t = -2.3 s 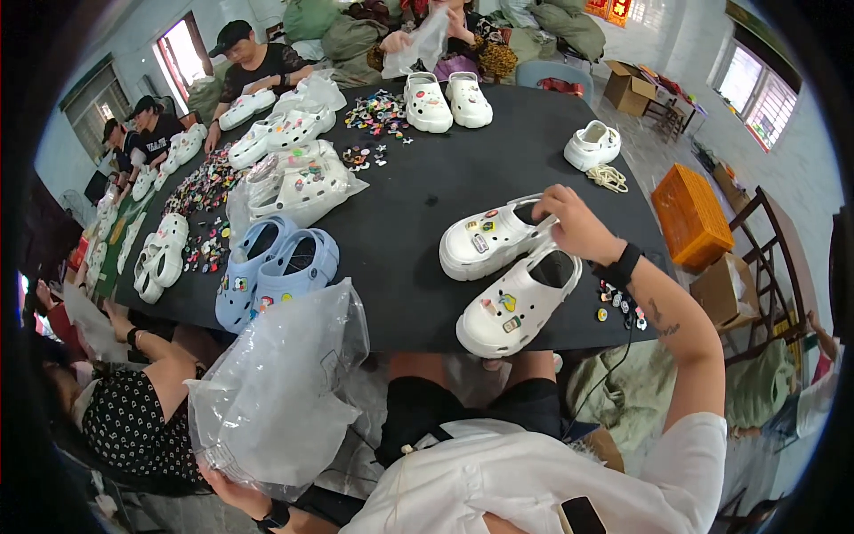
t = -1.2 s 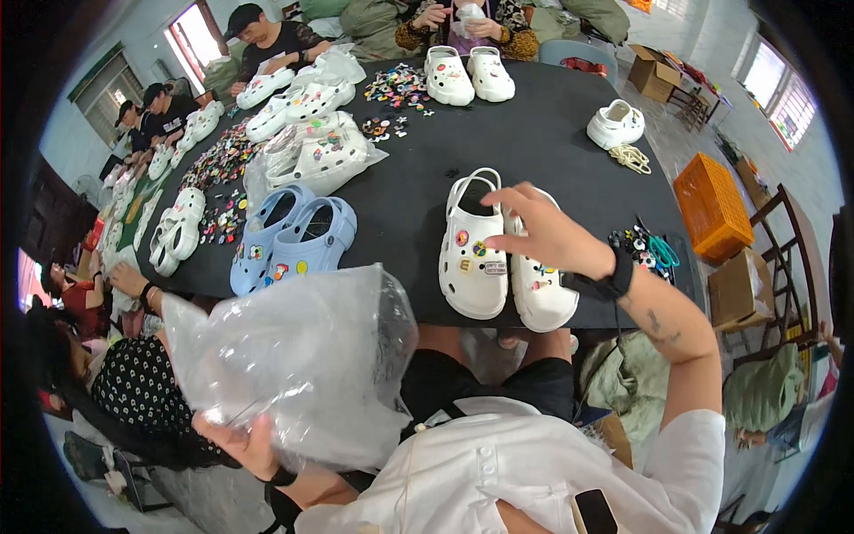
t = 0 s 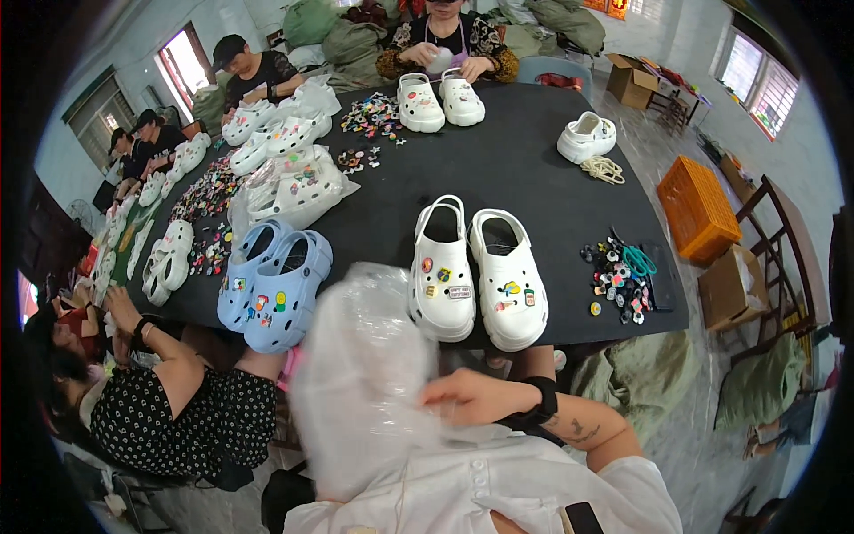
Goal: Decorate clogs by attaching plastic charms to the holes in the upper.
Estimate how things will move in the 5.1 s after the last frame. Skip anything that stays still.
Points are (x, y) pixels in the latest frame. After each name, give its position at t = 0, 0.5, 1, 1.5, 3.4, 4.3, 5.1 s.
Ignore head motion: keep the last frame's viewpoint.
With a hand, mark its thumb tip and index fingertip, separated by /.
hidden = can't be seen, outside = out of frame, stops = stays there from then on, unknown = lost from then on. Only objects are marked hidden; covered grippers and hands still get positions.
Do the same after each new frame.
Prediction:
clear plastic bag: (363, 380) (394, 383) (442, 343) (438, 323) (465, 341) (457, 214) (445, 237)
left hand: (379, 346)/(394, 333) (438, 360)/(432, 346) (435, 318)/(419, 312) (445, 352)/(434, 295) (461, 339)/(467, 305) (478, 310)/(452, 247) (476, 303)/(437, 263)
right hand: (440, 405)/(419, 393) (466, 394)/(447, 331) (469, 350)/(481, 350) (453, 356)/(445, 339) (465, 364)/(466, 299) (456, 220)/(475, 210) (452, 232)/(461, 228)

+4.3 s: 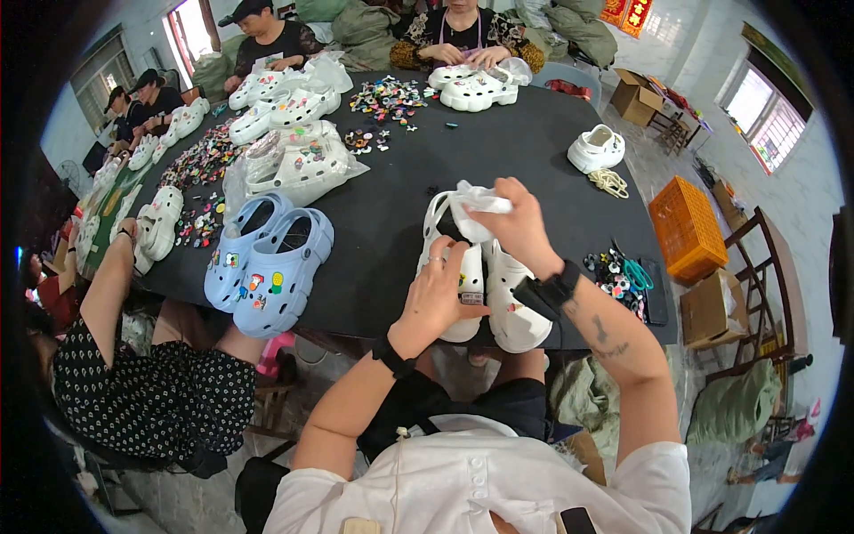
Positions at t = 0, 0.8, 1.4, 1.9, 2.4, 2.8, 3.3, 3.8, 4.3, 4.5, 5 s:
clear plastic bag: (475, 210) (457, 231) hidden hidden hidden hidden hidden hidden hidden hidden hidden
rectangular white charm with text: (471, 298) (471, 298) (471, 298) (471, 298) (471, 298) (471, 298) (471, 298) (471, 298) (442, 293) (431, 291) (528, 300)
left hand: (485, 308)/(465, 242) (482, 301)/(449, 257) (482, 332)/(428, 269) (479, 341)/(429, 276) (476, 340)/(422, 273) (472, 339)/(421, 273) (476, 346)/(422, 285) (478, 321)/(447, 304) (475, 302)/(458, 303) (420, 281)/(424, 302) (488, 362)/(488, 387)
right hand: (474, 215)/(494, 208) (466, 227)/(474, 224) (463, 288)/(465, 229) (436, 279)/(465, 265) (436, 263)/(446, 230) (511, 274)/(519, 210) (496, 351)/(548, 292) (499, 351)/(546, 289) (499, 351)/(544, 289) (499, 352)/(544, 288) (488, 390)/(486, 366)

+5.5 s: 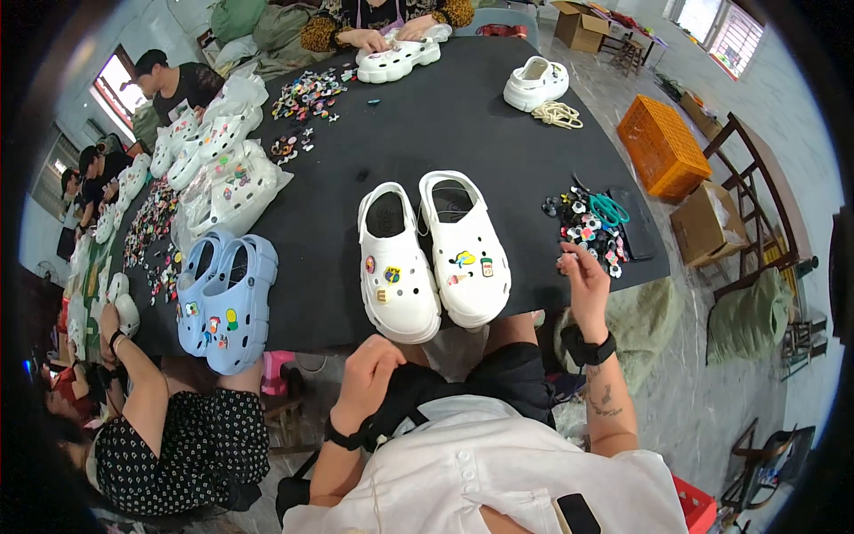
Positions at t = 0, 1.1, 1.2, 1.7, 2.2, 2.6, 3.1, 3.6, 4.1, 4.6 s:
rectangular white charm with text: (567, 258) (493, 240) (482, 241) (480, 240) (475, 304) (473, 298) (475, 236) hidden hidden hidden
left hand: (393, 355)/(398, 360) (454, 344)/(456, 331) (459, 334)/(464, 315) (459, 334)/(465, 303) (483, 228)/(467, 213) (480, 232)/(457, 235) (479, 221)/(472, 232) (481, 235)/(473, 235) (478, 242)/(471, 233) (467, 243)/(465, 234)
right hand: (567, 258)/(563, 247) (500, 239)/(499, 234) (490, 238)/(490, 234) (485, 242)/(484, 238) (487, 303)/(487, 294) (481, 301)/(479, 288) (484, 235)/(483, 234) (484, 233)/(487, 214) (481, 232)/(480, 209) (470, 236)/(479, 205)

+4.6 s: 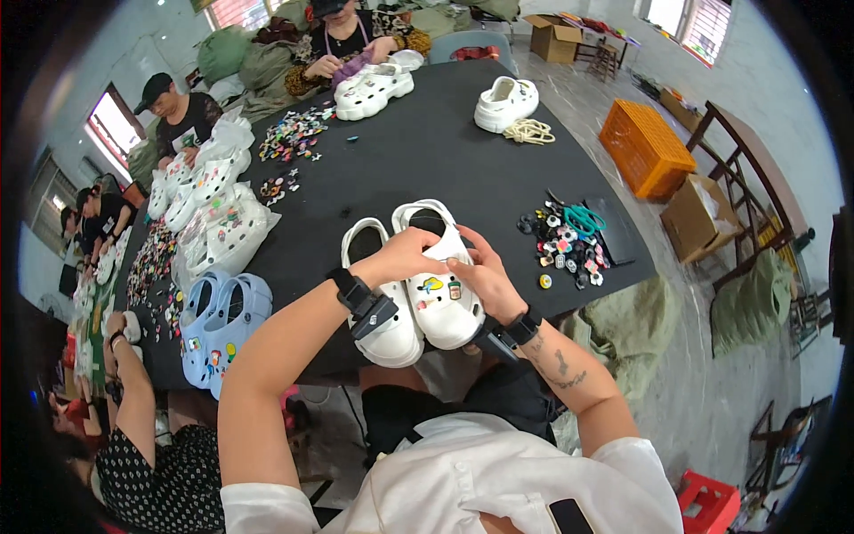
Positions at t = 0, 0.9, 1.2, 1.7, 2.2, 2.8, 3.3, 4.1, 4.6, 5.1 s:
white clog with charms: (386, 314) (386, 314) (386, 314) (386, 314) (381, 301) (381, 316) (379, 312) (379, 303) (338, 323) (351, 326)
white clog with charms: (439, 280) (443, 282) (444, 282) (446, 280) (453, 279) (469, 287) (461, 284) (453, 283) (445, 304) (444, 302)
clear plastic bag: hidden hidden hidden hidden hidden (390, 341) (370, 309) hidden hidden (326, 319)
rectangular white charm with text: hidden hidden hidden (457, 265) (467, 262) (491, 316) (480, 289) (464, 269) (459, 328) (462, 329)
left hand: (446, 269)/(445, 260) (449, 267)/(454, 260) (449, 266)/(451, 262) (389, 230)/(388, 204) (403, 340)/(347, 311) (421, 383)/(351, 346) (416, 374)/(349, 337) (358, 361)/(372, 358) (308, 374)/(339, 363) (337, 403)/(356, 370)
right hand: (449, 262)/(457, 231) (460, 265)/(462, 238) (456, 266)/(461, 236) (500, 261)/(492, 244) (447, 337)/(487, 276) (449, 365)/(507, 309) (445, 357)/(503, 299) (479, 324)/(460, 338) (477, 371)/(473, 347) (479, 373)/(475, 346)

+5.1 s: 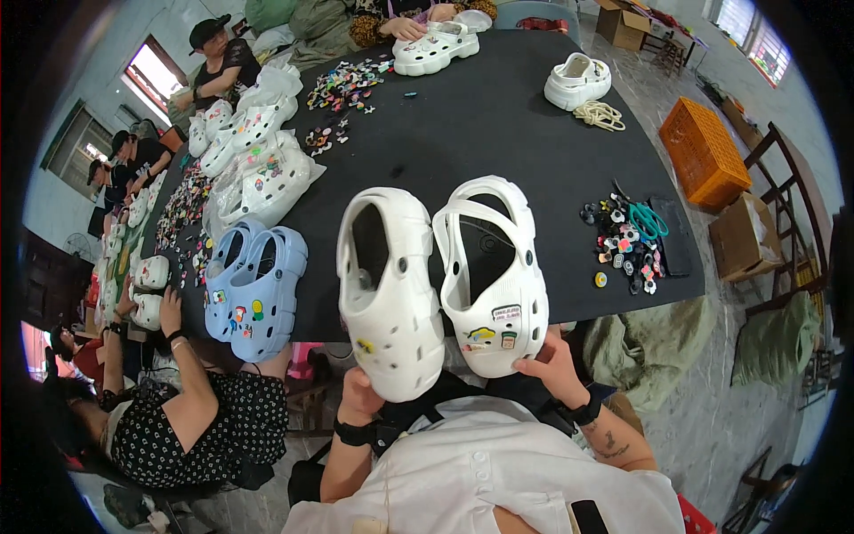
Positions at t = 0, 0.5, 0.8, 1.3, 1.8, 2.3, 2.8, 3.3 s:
white clog with charms: (390, 296) (419, 293) (421, 292) (425, 296) (429, 302) (332, 305) (127, 271) (181, 260)
white clog with charms: (491, 282) (505, 283) (506, 283) (504, 284) (503, 277) (409, 261) (169, 244) (208, 257)
rectangular white charm with text: (506, 314) (523, 277) (525, 277) (522, 277) (521, 272) (413, 252) (178, 248) hidden
left hand: (363, 375)/(388, 341) (343, 271)/(339, 260) (414, 235)/(413, 200) (418, 232)/(408, 200) (485, 296)/(486, 251) (348, 285)/(351, 253) (138, 268)/(140, 259) (173, 263)/(176, 259)
right hand: (516, 364)/(516, 333) (531, 334)/(513, 344) (536, 333)/(514, 343) (532, 330)/(504, 330) (535, 328)/(511, 328) (530, 350)/(523, 350) (517, 348)/(514, 348) (537, 366)/(535, 362)

